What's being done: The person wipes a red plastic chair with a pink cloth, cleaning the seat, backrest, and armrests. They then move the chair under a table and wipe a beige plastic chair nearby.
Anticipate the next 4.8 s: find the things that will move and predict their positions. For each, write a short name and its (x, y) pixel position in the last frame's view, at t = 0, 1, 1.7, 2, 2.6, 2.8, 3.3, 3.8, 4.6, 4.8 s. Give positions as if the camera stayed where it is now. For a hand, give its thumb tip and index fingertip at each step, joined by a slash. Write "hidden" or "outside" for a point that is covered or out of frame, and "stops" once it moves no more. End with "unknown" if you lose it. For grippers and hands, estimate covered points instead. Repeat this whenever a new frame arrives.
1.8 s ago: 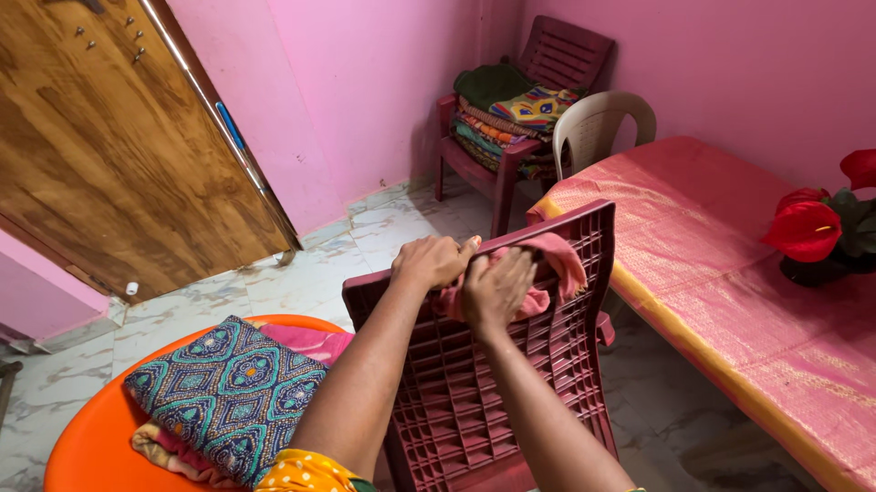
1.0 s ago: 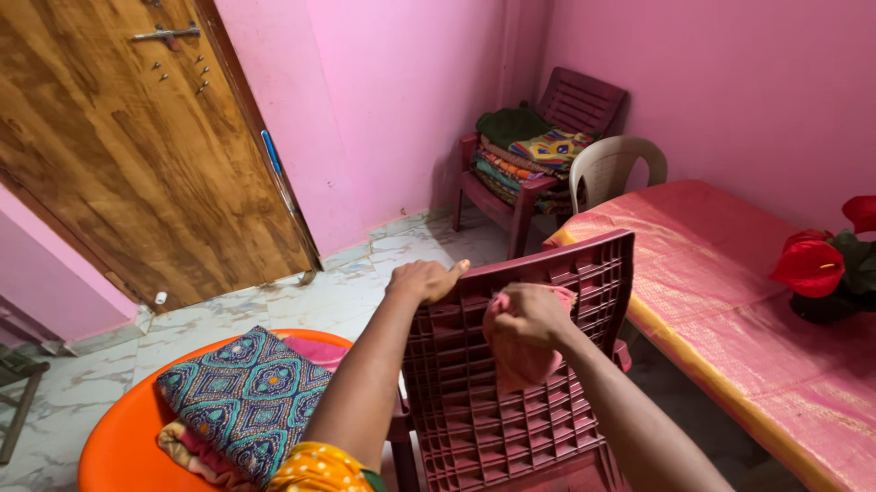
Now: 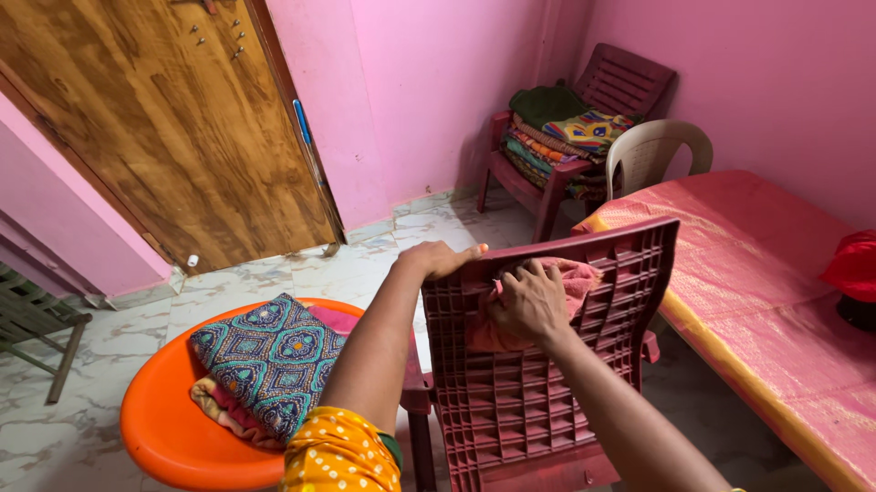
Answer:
pink cloth: (541, 298) (465, 289) (486, 412) (473, 331) (564, 371) (562, 338) (540, 321) (511, 354) (544, 319) (537, 324)
left hand: (485, 253)/(448, 261) (453, 234)/(449, 258) (461, 243)/(457, 251) stops
right hand: (493, 295)/(506, 280) (439, 309)/(446, 276) (494, 435)/(478, 410) (463, 351)/(462, 329) (572, 354)/(575, 336) (584, 333)/(589, 325) (497, 324)/(502, 291) (525, 313)/(523, 304) (558, 299)/(567, 284) (545, 298)/(554, 292)

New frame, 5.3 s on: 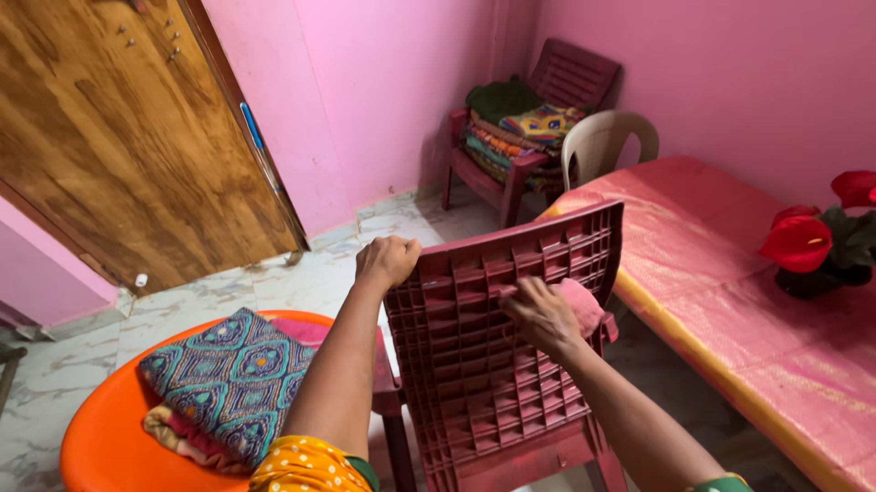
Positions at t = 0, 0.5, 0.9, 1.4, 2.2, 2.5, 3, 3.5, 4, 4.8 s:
red plastic armchair: (495, 369) (505, 370) (510, 373) (515, 358) (522, 360) (525, 363) (524, 357) (528, 356) (530, 349) (523, 353)
pink cloth: (572, 307) (527, 317) (571, 299) (579, 285) (568, 265) (579, 319) (616, 250) (600, 335) (590, 212) (576, 272)
left hand: (414, 239)/(413, 252) (426, 245)/(410, 264) (517, 233)/(484, 235) (511, 228)/(480, 231) (513, 231)/(484, 234) (511, 233)/(480, 236) (509, 232)/(477, 232) (510, 231)/(477, 233) (511, 228)/(478, 229) (504, 227)/(471, 232)
right hand: (518, 315)/(512, 291) (525, 298)/(529, 274) (532, 295)/(522, 275) (551, 282)/(559, 260) (571, 263)/(565, 252) (592, 316)/(584, 305) (580, 226)/(604, 191) (572, 337)/(588, 307) (583, 220)/(607, 201) (567, 269)/(585, 258)

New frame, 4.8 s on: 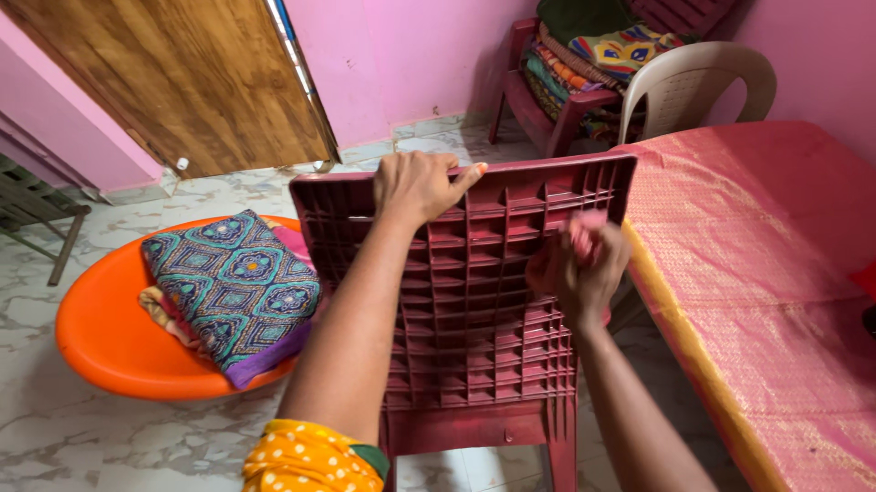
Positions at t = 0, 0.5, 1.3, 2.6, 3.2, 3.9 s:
red plastic armchair: (472, 328) (442, 334) (433, 332) (433, 337) (447, 350) (432, 346)
pink cloth: (572, 249) (534, 296) (419, 280) (396, 446) (431, 326) (532, 276)
left hand: (484, 173)/(452, 173) (439, 177)/(423, 176) (444, 179)/(427, 184) (441, 180)/(422, 176) (434, 185)/(410, 184) (433, 187)/(404, 181)
right hand: (564, 242)/(587, 233) (509, 315)/(536, 290) (394, 277)/(391, 254) (383, 473)/(380, 450) (427, 326)/(436, 316) (513, 276)/(523, 271)

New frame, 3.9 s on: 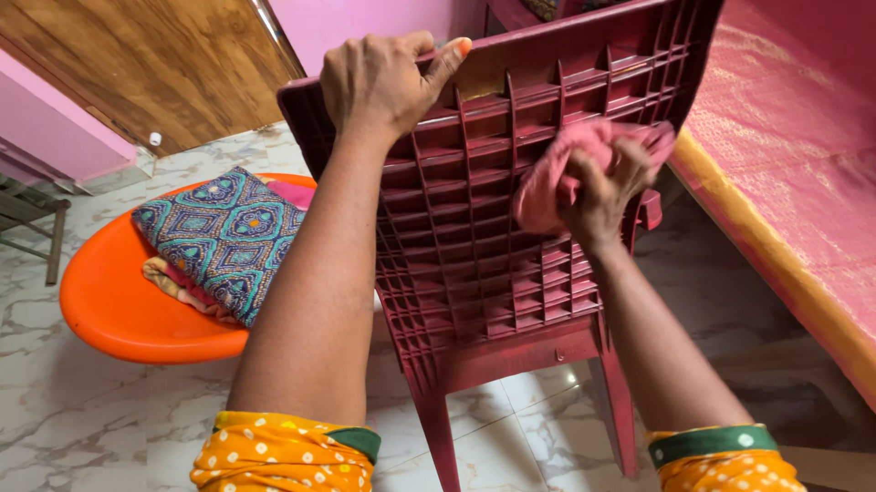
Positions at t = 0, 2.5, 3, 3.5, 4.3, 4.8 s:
red plastic armchair: (493, 253) hidden hidden hidden (555, 475) outside
pink cloth: (582, 167) (486, 381) (587, 352) (634, 448) (795, 331) outside
right hand: (559, 172)/(572, 163) (498, 393)/(478, 390) (599, 356)/(590, 339) (629, 433)/(620, 420) (791, 344)/outside outside

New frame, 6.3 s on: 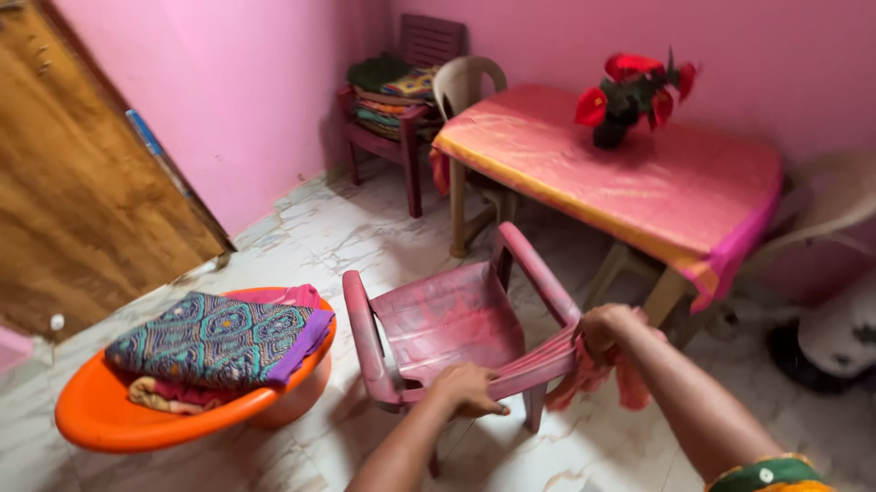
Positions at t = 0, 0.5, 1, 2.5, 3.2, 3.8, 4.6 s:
red plastic armchair: (458, 342) (460, 342) (489, 357) (500, 292) (504, 264) (501, 266) (505, 259)
pink cloth: (600, 369) (622, 398) (618, 475) (504, 315) (490, 255) (479, 240) (458, 235)
left hand: (503, 414)/(495, 374) (447, 410)/(472, 389) (437, 425)/(461, 408) (408, 253)/(418, 246) (413, 206)/(426, 204) (417, 187)/(428, 189) (412, 209)/(436, 176)
right hand: (589, 345)/(582, 333) (566, 399)/(566, 375) (569, 432)/(569, 420) (488, 281)/(491, 281) (467, 239)/(476, 240) (458, 222)/(468, 220) (452, 232)/(465, 208)

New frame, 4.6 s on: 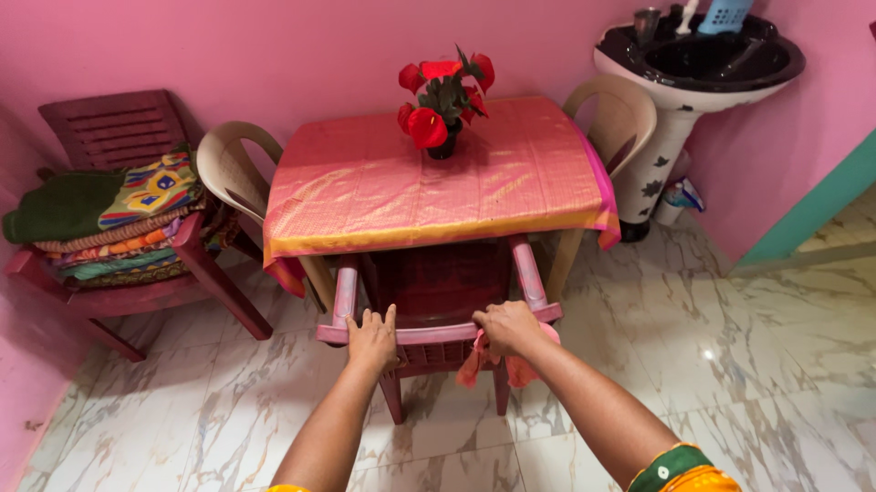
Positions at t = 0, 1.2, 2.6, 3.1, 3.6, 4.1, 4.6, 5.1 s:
pink cloth: (506, 355) (258, 243) (116, 175) (171, 187) (176, 180) (144, 196) (154, 199) (260, 200)
beige plastic chair: (244, 175) (244, 175) (244, 175) (236, 174) (229, 181) (195, 187) (201, 176) (218, 181)
left hand: (398, 363)/(390, 303) (276, 253)/(236, 211) (142, 167)/(145, 168) (190, 177)/(196, 178) (194, 181)/(198, 181) (170, 198)/(171, 199) (173, 194)/(178, 195) (266, 190)/(270, 183)
right hand: (498, 358)/(478, 320) (250, 244)/(244, 225) (201, 169)/(198, 157) (195, 189)/(203, 172) (201, 191)/(205, 177) (172, 203)/(174, 195) (180, 213)/(187, 191) (323, 227)/(338, 206)

